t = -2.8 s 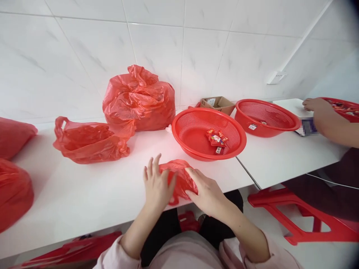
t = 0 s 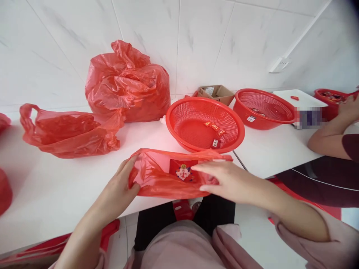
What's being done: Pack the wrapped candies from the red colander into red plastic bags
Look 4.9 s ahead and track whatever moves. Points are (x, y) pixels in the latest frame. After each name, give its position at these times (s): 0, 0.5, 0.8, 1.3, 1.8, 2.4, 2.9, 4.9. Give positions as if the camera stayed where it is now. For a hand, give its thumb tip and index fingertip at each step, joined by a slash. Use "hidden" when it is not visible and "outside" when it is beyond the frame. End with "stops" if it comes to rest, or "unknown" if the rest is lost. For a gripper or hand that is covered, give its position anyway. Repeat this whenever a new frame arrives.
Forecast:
small red plastic bag: (174, 176) (176, 175) (173, 173) (173, 173) (166, 179) (170, 179) (171, 177) (240, 232)
small red candy pack with white label: (215, 143) (216, 143) (219, 129) (211, 125) (162, 172) (162, 172) (162, 172) hidden
left hand: (138, 182)/(143, 154) (142, 182)/(151, 162) (142, 184)/(145, 168) (141, 186)/(134, 172) (141, 178)/(138, 178) (136, 174)/(138, 167) (133, 171)/(135, 168) unknown
right hand: (204, 182)/(192, 164) (215, 146)/(215, 143) (218, 128)/(216, 123) (210, 130)/(207, 129) (172, 152)/(165, 150) (211, 128)/(213, 125) (208, 126)/(210, 123) (309, 213)/(317, 222)

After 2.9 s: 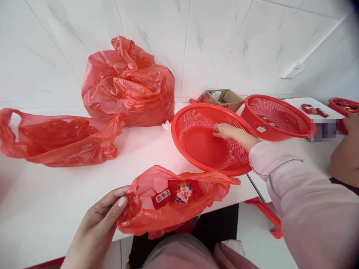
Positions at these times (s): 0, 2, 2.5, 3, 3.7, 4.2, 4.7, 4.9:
small red plastic bag: (173, 202) outside outside outside outside (175, 229) (164, 251) (151, 223)

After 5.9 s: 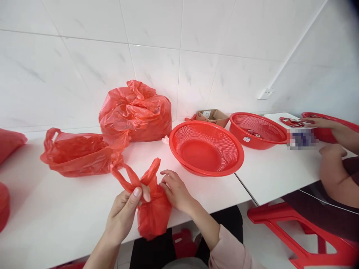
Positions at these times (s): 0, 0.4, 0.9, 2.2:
small red plastic bag: (153, 209) (149, 223) (160, 194) (144, 214)
left hand: (143, 188)/(149, 201) (149, 183)/(155, 182) (156, 197)/(156, 197) (149, 194)/(152, 193)
right hand: (161, 182)/(158, 186) (165, 163)/(156, 170) (173, 191)/(166, 183) (156, 197)/(157, 196)

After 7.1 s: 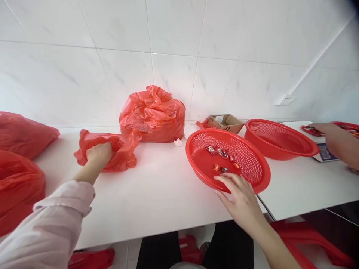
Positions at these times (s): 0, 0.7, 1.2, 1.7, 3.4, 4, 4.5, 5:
small red plastic bag: (109, 146) (121, 160) (86, 156) (149, 184) (156, 209) (175, 216) (186, 222) (192, 226)
open red bag of spare bags: (109, 153) (121, 166) (122, 147) (112, 149) stops
orange and dark wrapped candies: (220, 170) (220, 170) (220, 170) (220, 170) (220, 170) (220, 170) (219, 170) (201, 181)
left hand: (118, 148)/(113, 151) (121, 145)/(116, 151) (73, 143)/(73, 147) (116, 172)/(121, 172) unknown
right hand: (219, 189)/(216, 180) (128, 179)/(132, 154) (130, 166)/(135, 149) (180, 177)/(182, 177) (185, 209)/(186, 214) (202, 224)/(201, 226) (224, 177)/(214, 167) (199, 191)/(192, 186)

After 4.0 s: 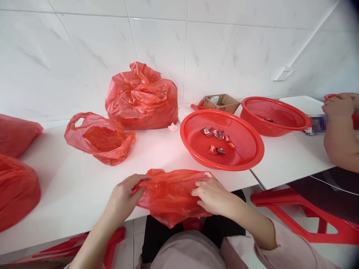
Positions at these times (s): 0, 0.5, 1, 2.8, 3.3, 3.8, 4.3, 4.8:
small red plastic bag: (173, 196) (183, 200) (188, 203) hidden (155, 191) (159, 190) (161, 189) (156, 187)
orange and dark wrapped candies: (217, 150) (215, 151) (195, 162) hidden (156, 191) stops
red and silver wrapped candies: (213, 133) (213, 133) (213, 133) (170, 178) (166, 178) stops
dark red wrapped candies: (227, 138) (227, 138) (227, 138) (227, 138) (227, 138) (221, 137) (217, 134) (172, 160)
orange wrapped candy: (231, 145) (231, 145) (231, 145) (231, 145) (231, 145) (225, 144) (219, 143) (212, 142)
left hand: (148, 188)/(150, 180) (147, 180)/(150, 174) (150, 176)/(155, 176) unknown
right hand: (199, 200)/(198, 202) (219, 157)/(210, 149) (193, 171)/(186, 168) (179, 179)/(170, 178) (179, 168)/(168, 162) (218, 143)/(217, 132) (215, 139)/(211, 135) (172, 166)/(165, 161)

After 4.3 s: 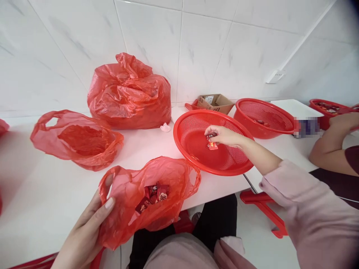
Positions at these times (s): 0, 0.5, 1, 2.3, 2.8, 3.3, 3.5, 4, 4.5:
small red plastic bag: (149, 200) (143, 198) (144, 197) (144, 197) (134, 206) (126, 203) (142, 200) (146, 193) (159, 193)
dark red wrapped candies: (211, 136) (162, 167) (149, 190) (149, 190) hidden hidden hidden hidden hidden
orange wrapped candy: (213, 146) (207, 148) hidden (188, 136) hidden hidden hidden hidden hidden
left hand: (115, 193)/(110, 174) (115, 190)/(105, 169) (110, 187)/(103, 167) (112, 188)/(106, 169) unknown
right hand: (209, 141)/(205, 137) (162, 173)/(153, 168) (196, 149)/(194, 140) (184, 141)/(183, 141) (195, 179)/(189, 192) (201, 132)/(189, 135) (168, 144)/(146, 154) (170, 168)/(169, 170) (159, 163)/(147, 156)

